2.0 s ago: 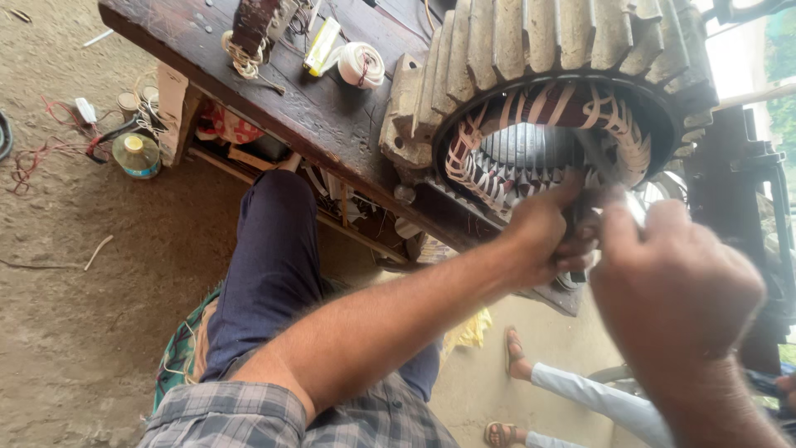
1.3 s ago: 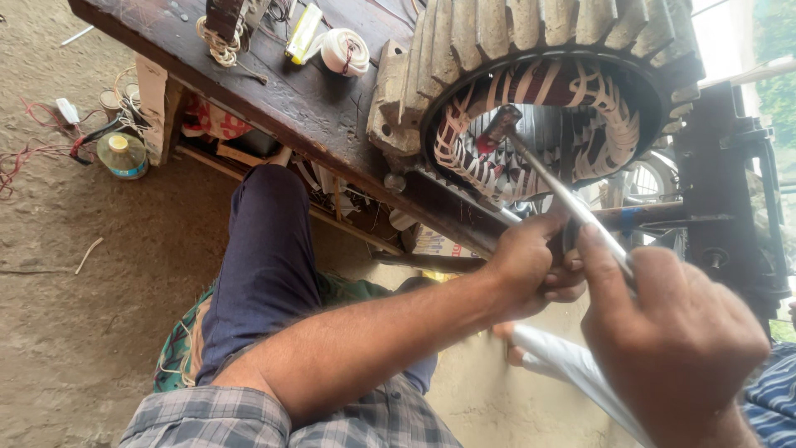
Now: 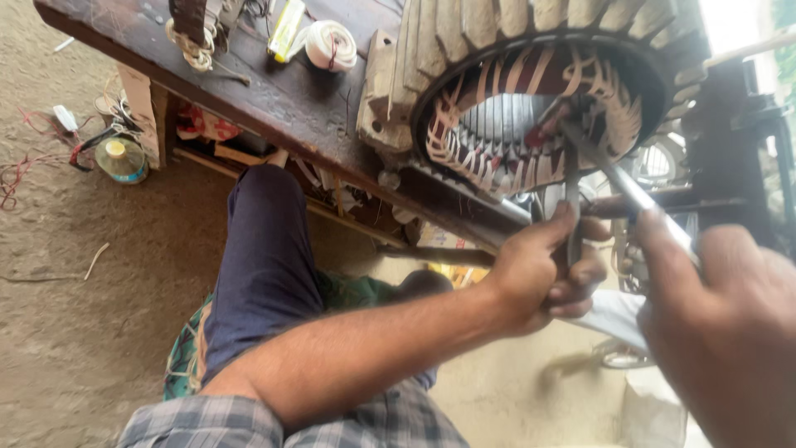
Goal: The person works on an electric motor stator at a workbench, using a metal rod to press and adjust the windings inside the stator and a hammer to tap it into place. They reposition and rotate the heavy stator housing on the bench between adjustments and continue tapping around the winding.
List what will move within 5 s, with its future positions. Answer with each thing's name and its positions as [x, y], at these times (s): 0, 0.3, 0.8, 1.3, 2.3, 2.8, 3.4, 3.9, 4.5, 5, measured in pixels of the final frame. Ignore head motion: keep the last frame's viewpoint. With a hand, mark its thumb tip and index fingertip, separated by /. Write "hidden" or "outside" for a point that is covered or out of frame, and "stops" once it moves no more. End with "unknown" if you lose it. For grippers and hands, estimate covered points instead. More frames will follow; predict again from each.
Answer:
small hammer with steel handle: [624, 187] [652, 267] [575, 236] [553, 190] [559, 185] stops
flat dark metal file: [572, 199] [488, 141] [337, 38] outside outside outside outside outside outside outside
left hand: [558, 205]/[602, 238] [493, 302]/[499, 327] [332, 101]/[310, 107] outside/[308, 7] outside outside outside outside outside outside
right hand: [676, 279]/[649, 225] [694, 332]/[718, 310] [571, 282]/[577, 276] [545, 219]/[552, 212] [518, 215]/[522, 207] [518, 216]/[525, 207] [507, 197]/[525, 195] [506, 190]/[512, 187] [501, 194]/[508, 190] [509, 190]/[516, 188]

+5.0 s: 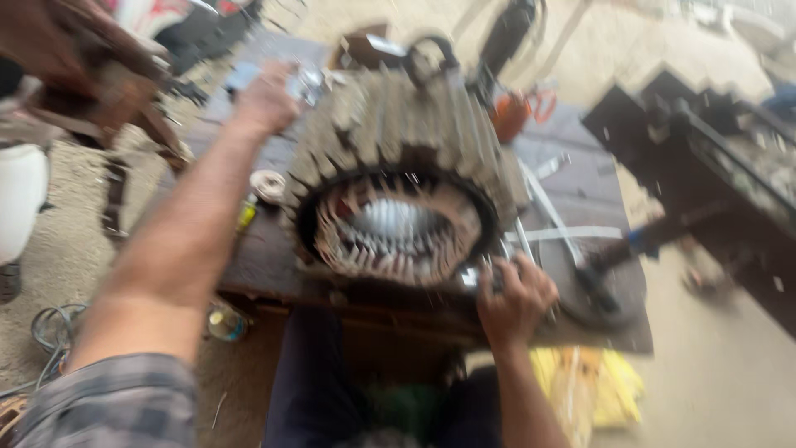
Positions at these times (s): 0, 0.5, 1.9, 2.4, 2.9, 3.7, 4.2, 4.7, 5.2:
finned electric motor stator: [398, 180] [398, 180] hidden hidden [407, 188] [396, 193] [399, 209] [445, 243] [508, 233]
thick steel pipe tool: [442, 281] [438, 283] [440, 322] [534, 333] [564, 272] [530, 278] stops
left hand: [300, 91]/[305, 53] [258, 179]/[254, 174] unknown
right hand: [486, 267]/[496, 262] [471, 245]/[494, 246] [485, 347]/[491, 323] [552, 388]/[572, 369] [534, 267]/[531, 249] [504, 153]/[458, 145] [499, 206]/[468, 188] [508, 263]/[491, 250] [583, 232]/[576, 217]

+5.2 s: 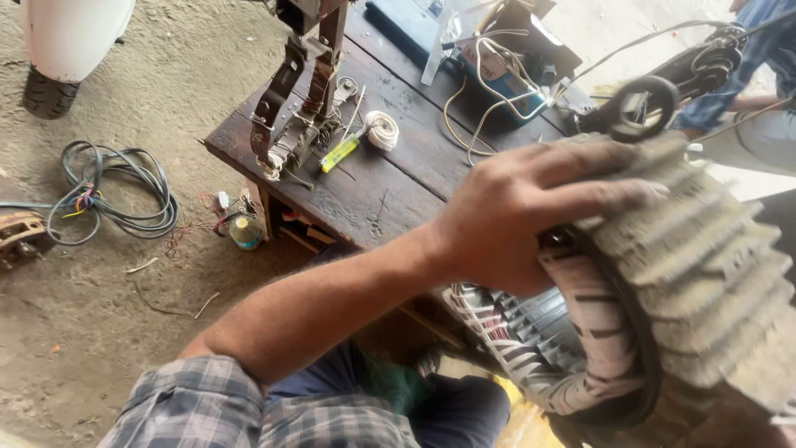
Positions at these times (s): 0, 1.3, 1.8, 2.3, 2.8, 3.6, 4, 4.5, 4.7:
finned electric motor stator: [628, 292] [527, 210] [536, 188] [562, 221] [549, 212] [557, 217] [557, 210] [564, 215] [561, 215]
left hand: [608, 255]/[648, 194] [446, 181]/[406, 123] [462, 196]/[411, 135] [459, 244]/[412, 174] [452, 226]/[437, 158] [457, 234]/[445, 156] [456, 238]/[442, 159] [451, 233]/[436, 155] [448, 229]/[433, 155]
right hand: [673, 316]/[668, 296] [640, 256]/[672, 213] [690, 222]/[723, 222] [718, 249]/[720, 238] [696, 240]/[721, 229] [735, 268]/[763, 261] [744, 272]/[761, 269] [744, 274]/[756, 259] [722, 246]/[740, 252]

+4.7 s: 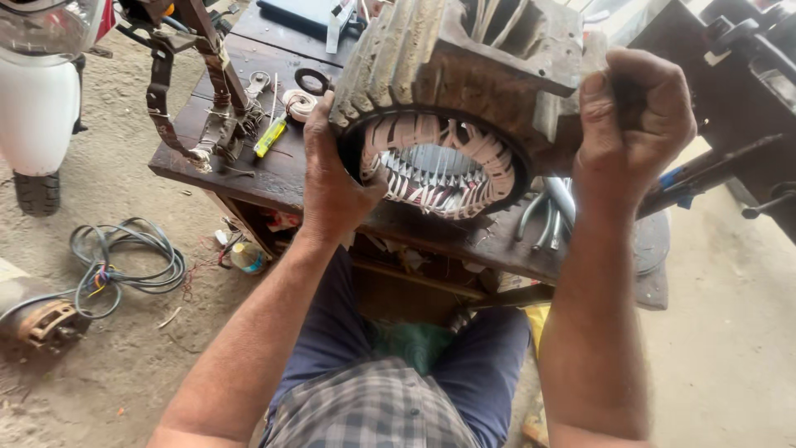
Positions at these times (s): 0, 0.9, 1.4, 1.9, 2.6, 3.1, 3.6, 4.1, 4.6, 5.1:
finned electric motor stator: [454, 106] [429, 128] [418, 125] [407, 117] [433, 129] [448, 135] [441, 112] [453, 102] [450, 113] [449, 111]
left hand: [380, 165]/[325, 96] [379, 165]/[320, 115] [379, 160]/[320, 109] [373, 159]/[291, 107] [353, 191]/[309, 119] [365, 203]/[318, 126] [368, 181]/[328, 111] [309, 195]/[284, 153] [356, 113]/[334, 56] [388, 139]/[361, 40]

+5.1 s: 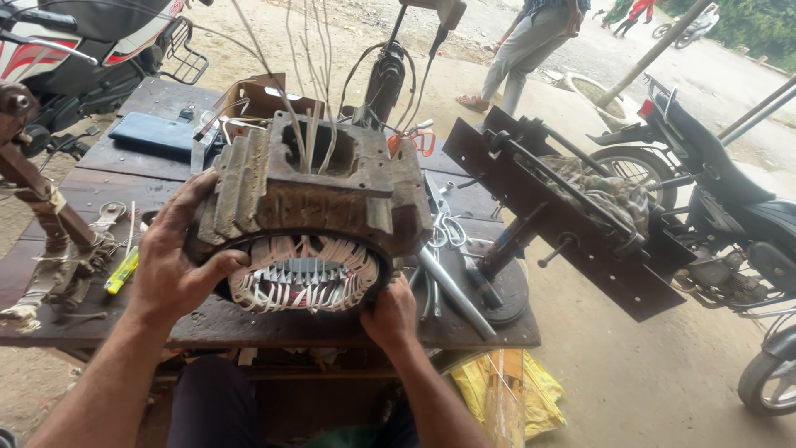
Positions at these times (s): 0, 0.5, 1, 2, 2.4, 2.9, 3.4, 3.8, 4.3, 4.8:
finned electric motor stator: [311, 218] [334, 228] [277, 237] stops
thick steel pipe tool: [453, 289] [453, 289] [453, 289] [438, 280] [433, 277] [440, 297] stops
dark-handled pliers: [423, 289] [423, 289] [423, 289] [423, 289] [423, 289] [423, 289] [423, 289] [410, 299] [412, 296] [415, 292]
left hand: [246, 258]/[209, 174] [249, 252]/[226, 182] [189, 288]/[175, 229] [191, 320]/[172, 299] [249, 367]/[243, 359] [189, 364]/[183, 360] [158, 352]/[152, 345] [146, 321]/[138, 311] [206, 177]/[189, 167] [192, 160]/[192, 151]
right hand: [364, 294]/[366, 280] [389, 315]/[396, 307] [391, 290]/[393, 277] [466, 306]/[483, 307] [445, 299]/[458, 281] [477, 285]/[492, 279] [451, 254]/[460, 249] [421, 291]/[428, 285] [414, 294]/[429, 283] [406, 300]/[424, 287]

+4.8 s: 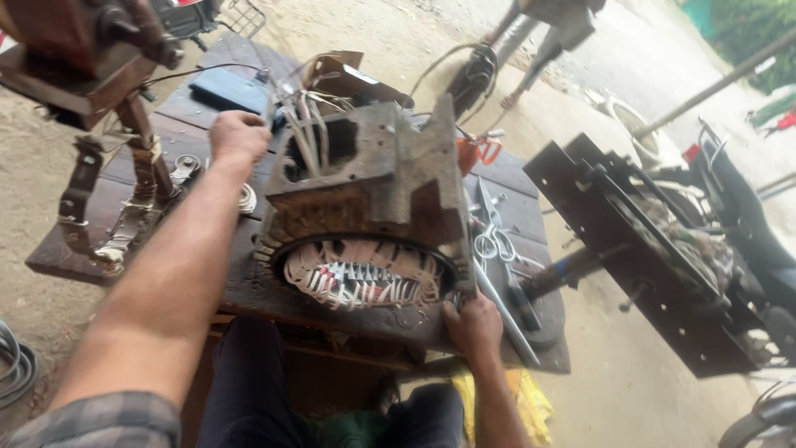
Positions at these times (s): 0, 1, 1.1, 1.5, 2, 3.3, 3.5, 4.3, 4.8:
small hammer with steel handle: [512, 308] [512, 308] [512, 308] [512, 308] [498, 289] [489, 324] [506, 322] outside [496, 429]
flat dark metal file: [267, 115] [228, 336] [260, 375] [329, 358] [340, 366] [343, 358] [356, 355] [338, 337] [335, 316]
dark-handled pliers: [458, 299] [476, 327] [475, 335] [452, 307] [451, 317] stops
left hand: [267, 127]/[268, 117] [230, 401]/[243, 387] [241, 417]/[253, 413] [286, 401]/[308, 396] [307, 404]/[320, 409] [313, 394]/[322, 409] [324, 394]/[332, 408] [315, 373]/[326, 382] [322, 334]/[335, 342]
right hand: [445, 303]/[463, 294] [470, 337]/[468, 343] [470, 338]/[472, 341] [441, 307]/[451, 311] [471, 306]/[487, 288] [495, 349]/[498, 355] [499, 350]/[507, 352] outside outside

